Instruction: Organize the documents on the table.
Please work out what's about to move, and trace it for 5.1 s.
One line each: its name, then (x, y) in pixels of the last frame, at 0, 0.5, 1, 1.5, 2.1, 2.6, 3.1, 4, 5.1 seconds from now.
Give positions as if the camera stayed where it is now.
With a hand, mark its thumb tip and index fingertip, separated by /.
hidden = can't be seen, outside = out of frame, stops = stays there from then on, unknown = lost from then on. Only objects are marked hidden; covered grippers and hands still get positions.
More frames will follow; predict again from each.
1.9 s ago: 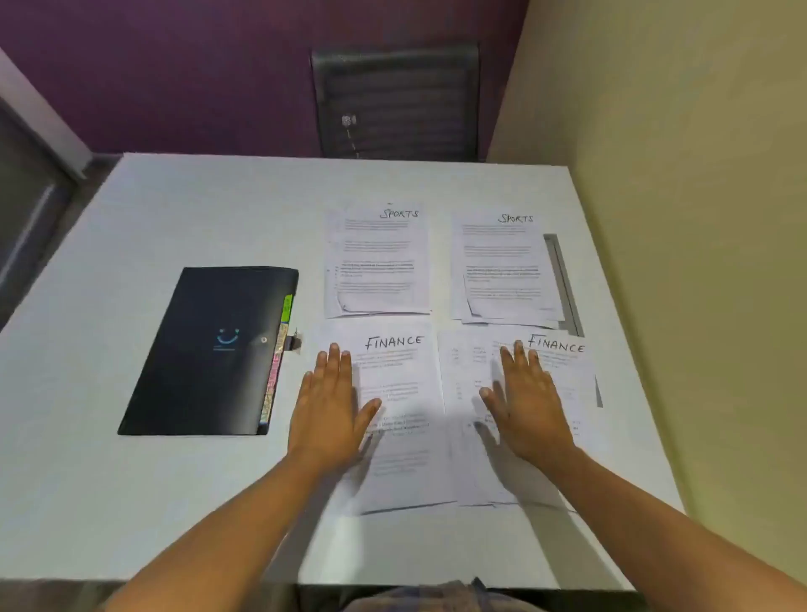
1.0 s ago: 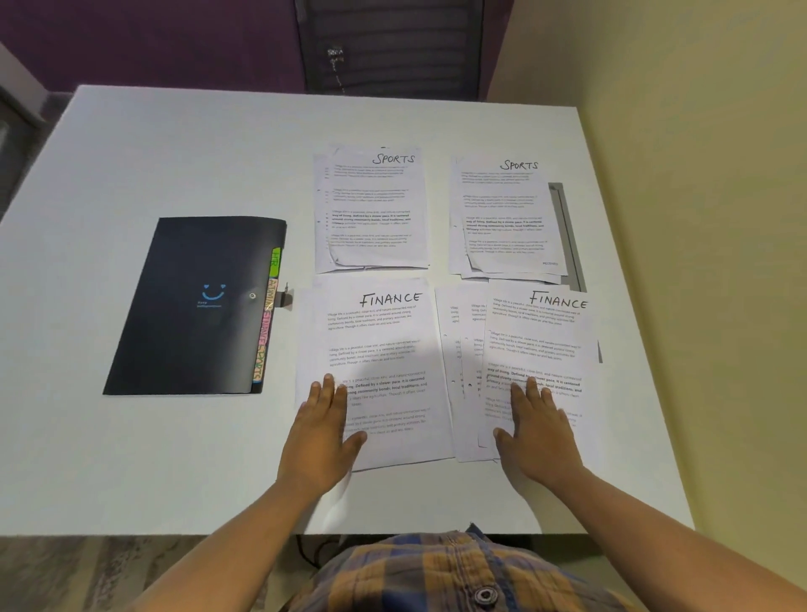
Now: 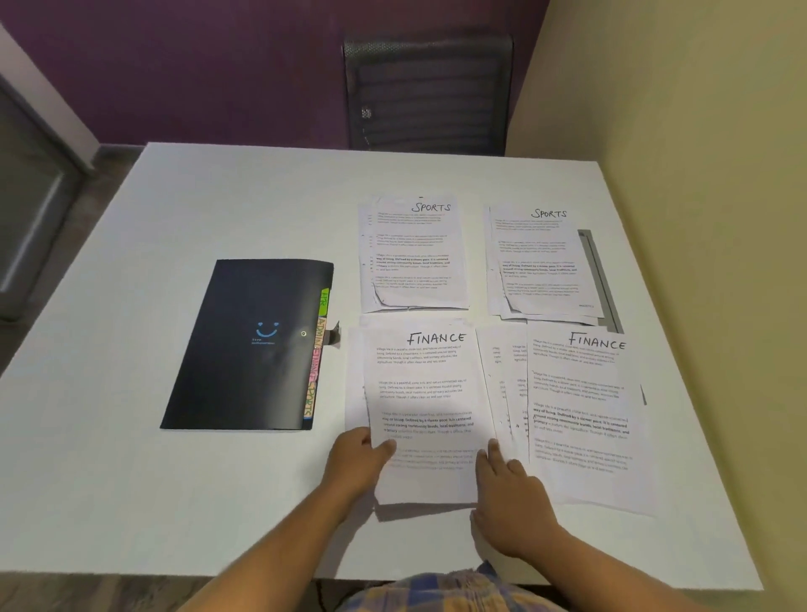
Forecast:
paper sheet headed FINANCE: (426, 408) (439, 401) (463, 366) (490, 355) (498, 364) (492, 360) (486, 353) (520, 269) hidden
paper sheet headed FINANCE: (588, 411) (588, 411) (581, 409) (579, 411) (606, 410) (625, 405) (593, 378) (532, 416) (541, 420)
left hand: (391, 440)/(388, 449) (377, 446)/(392, 449) (404, 421)/(416, 416) (426, 406)/(437, 404) (432, 411)/(444, 410) (424, 406)/(439, 405) (427, 403)/(444, 403) (476, 412)/(478, 389) (472, 387)/(467, 379)
right hand: (472, 500)/(479, 443) (482, 501)/(477, 453) (633, 465)/(638, 455) (630, 463)/(659, 461) (682, 472)/(668, 474) (697, 470)/(700, 468) (667, 449)/(665, 448) (584, 416)/(575, 404) (596, 414)/(591, 418)

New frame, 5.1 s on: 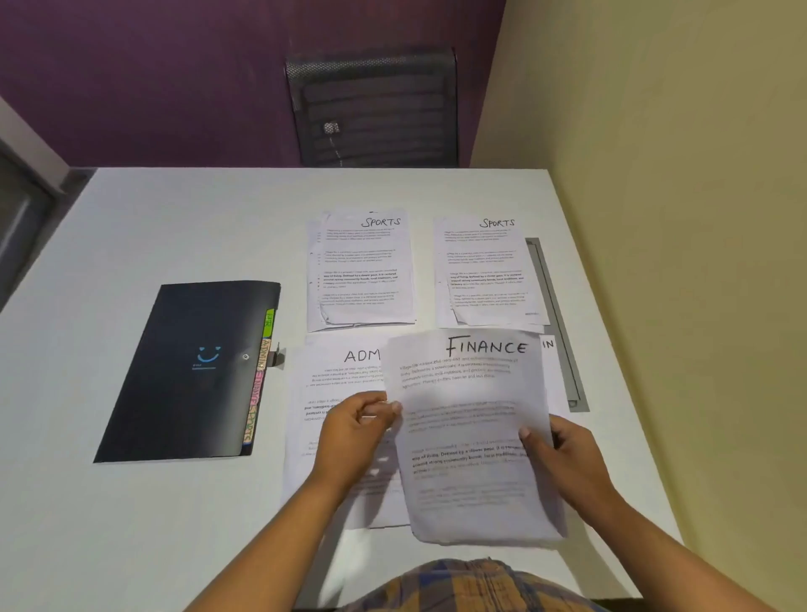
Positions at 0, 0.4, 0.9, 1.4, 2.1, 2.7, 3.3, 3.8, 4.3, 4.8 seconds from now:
paper sheet headed FINANCE: (473, 435) (496, 449) (510, 451) (496, 446) (500, 450) (501, 447) (500, 444) (508, 442) (480, 405) (446, 404)
paper sheets headed ADMIN: (343, 404) (356, 432) (354, 457) (347, 479) (350, 482) (360, 481) (354, 484) (351, 430) (315, 378) (315, 378)
left hand: (395, 407)/(392, 399) (322, 451)/(286, 450) (312, 444)/(319, 454) (307, 449)/(307, 471) (310, 460)/(305, 452) (320, 466)/(312, 457) (322, 475)/(285, 456) (292, 411)/(290, 432) (392, 388)/(363, 361) (400, 405)/(399, 384)
right hand: (522, 428)/(517, 432) (543, 443)/(538, 443) (558, 445)/(555, 437) (544, 439)/(542, 431) (547, 444)/(546, 434) (548, 440)/(546, 431) (548, 439)/(545, 429) (554, 438)/(551, 427) (527, 403)/(521, 389) (478, 417)/(476, 401)

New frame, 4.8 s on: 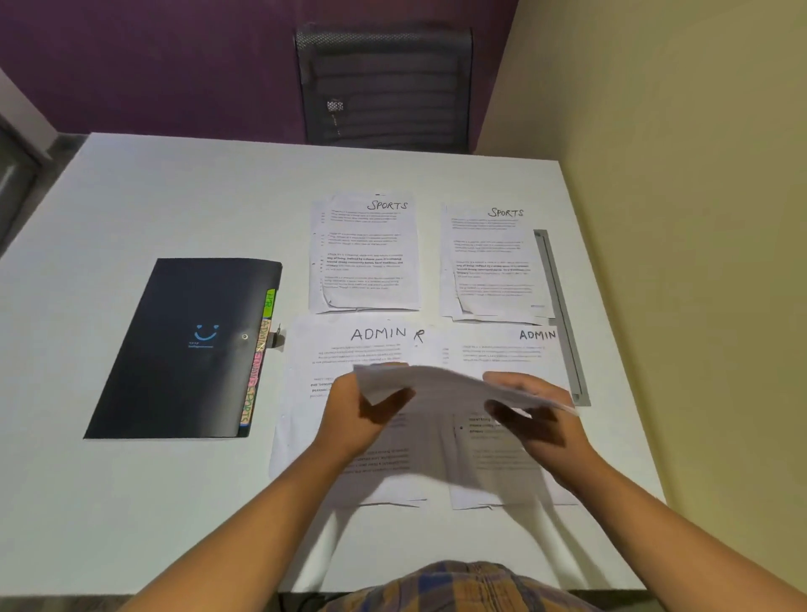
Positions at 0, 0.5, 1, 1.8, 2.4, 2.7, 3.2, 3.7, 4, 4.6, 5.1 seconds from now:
paper sheet headed FINANCE: (456, 391) (468, 371) (421, 352) (422, 358) (427, 358) (425, 355) (421, 355) (423, 352) (455, 352) (439, 356) (435, 300)
paper sheets headed ADMIN: (517, 423) (517, 423) (518, 409) (539, 439) (538, 454) (536, 455) (540, 458) (531, 439) stops
left hand: (409, 389)/(410, 368) (410, 384)/(419, 391) (369, 363)/(377, 364) (370, 368)/(379, 368) (376, 368)/(386, 371) (376, 368)/(385, 374) (371, 371)/(381, 375) (372, 367)/(382, 373) (399, 370)/(406, 367) (401, 350)/(402, 339) (377, 311)/(385, 307)
right hand: (488, 406)/(487, 389) (520, 368)/(512, 364) (546, 430)/(583, 440) (574, 451)/(575, 450) (585, 462)/(585, 455) (578, 433)/(577, 447) (578, 443)/(583, 447) (575, 393)/(594, 394) (493, 362)/(488, 352) (475, 353)/(479, 347) (477, 288)/(481, 300)

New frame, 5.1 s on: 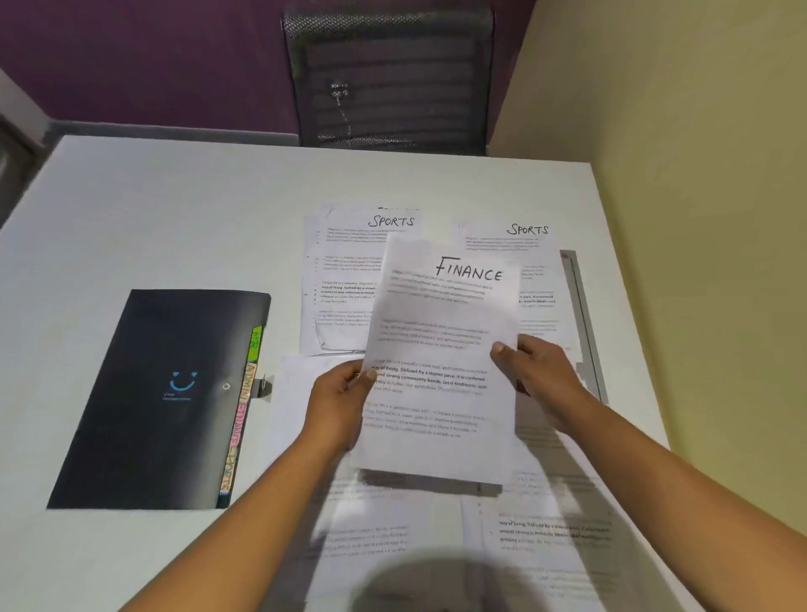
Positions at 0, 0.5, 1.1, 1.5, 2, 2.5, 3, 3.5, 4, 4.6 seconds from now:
paper sheet headed FINANCE: (441, 360) (402, 372) (401, 374) (402, 378) (401, 379) (402, 378) (404, 377) (402, 378) (405, 370) (403, 370)
paper sheets headed SPORTS: (532, 288) (512, 290) (510, 292) (511, 317) stops
left hand: (373, 372)/(383, 366) (352, 391)/(359, 387) (354, 397)/(363, 389) stops
right hand: (492, 346)/(497, 362) (535, 320)/(565, 335) (542, 332)/(554, 327) (545, 348)/(554, 349) (555, 339)/(555, 327) (512, 332)/(547, 335) (531, 311)/(544, 309) (539, 293)/(559, 307) (551, 323)/(571, 315) (582, 298)/(583, 299)

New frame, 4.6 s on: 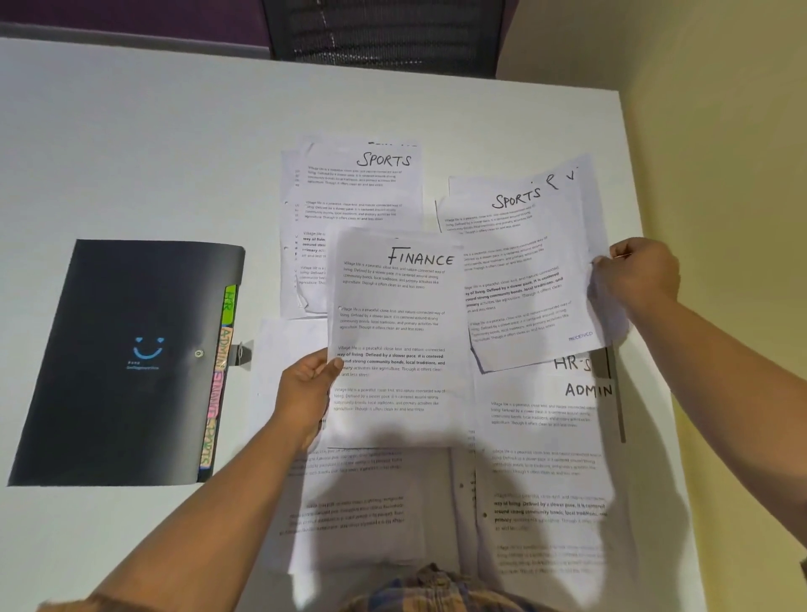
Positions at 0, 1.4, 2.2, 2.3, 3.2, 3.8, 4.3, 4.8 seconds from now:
paper sheet headed FINANCE: hidden (329, 233) (373, 253) (381, 241) hidden hidden hidden hidden
paper sheet headed FINANCE: (398, 336) (370, 375) (412, 309) (401, 308) hidden hidden hidden hidden
paper sheet headed FINANCE: (590, 227) (546, 350) (437, 512) (431, 490) (420, 507) (449, 403) (483, 301) (484, 295)
paper sheets headed SPORTS: (520, 278) hidden (560, 259) stops
left hand: (342, 365)/(348, 351) (338, 405)/(341, 384) (369, 509)/(367, 464) (365, 496)/(354, 457) (359, 503)/(343, 497) (365, 422)/(378, 411) (383, 354)/(377, 344) (338, 266)/(287, 261)
right hand: (604, 258)/(605, 259) (649, 385)/(646, 386) (516, 485)/(508, 459) (511, 482)/(503, 458) (472, 498)/(485, 478) (517, 391)/(509, 382) (531, 312)/(528, 307) (529, 295)/(527, 297)

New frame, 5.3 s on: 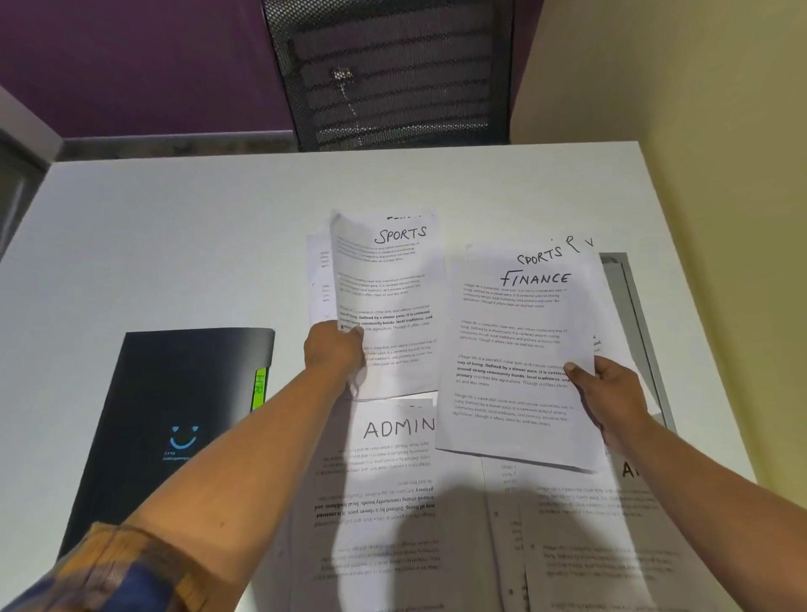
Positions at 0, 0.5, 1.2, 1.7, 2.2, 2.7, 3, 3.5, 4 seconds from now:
paper sheet headed FINANCE: (520, 358) (517, 359) (520, 362) (521, 363) (520, 363) (519, 360) (520, 360) (522, 369) (539, 391)
paper sheet headed FINANCE: hidden hidden hidden (328, 249) (325, 262) (369, 255) (335, 253) (200, 259) (265, 348)
paper sheets headed SPORTS: (391, 305) (384, 318) (390, 326) (389, 325) (390, 332) (407, 331) (400, 327) (346, 364) (346, 364)
left hand: (358, 328)/(362, 336) (365, 337)/(319, 331) (344, 331)/(356, 321) (330, 284)/(338, 314) (333, 304)/(341, 310) (362, 327)/(340, 317) (341, 322)/(351, 326) (128, 274)/(157, 290) (148, 400)/(186, 407)
right hand: (563, 363)/(562, 358) (563, 363)/(563, 356) (564, 363)/(564, 357) (565, 362)/(565, 357) (568, 364)/(566, 365) (563, 363)/(564, 356) (561, 363)/(563, 357) (568, 366)/(566, 370) (587, 390)/(576, 384)

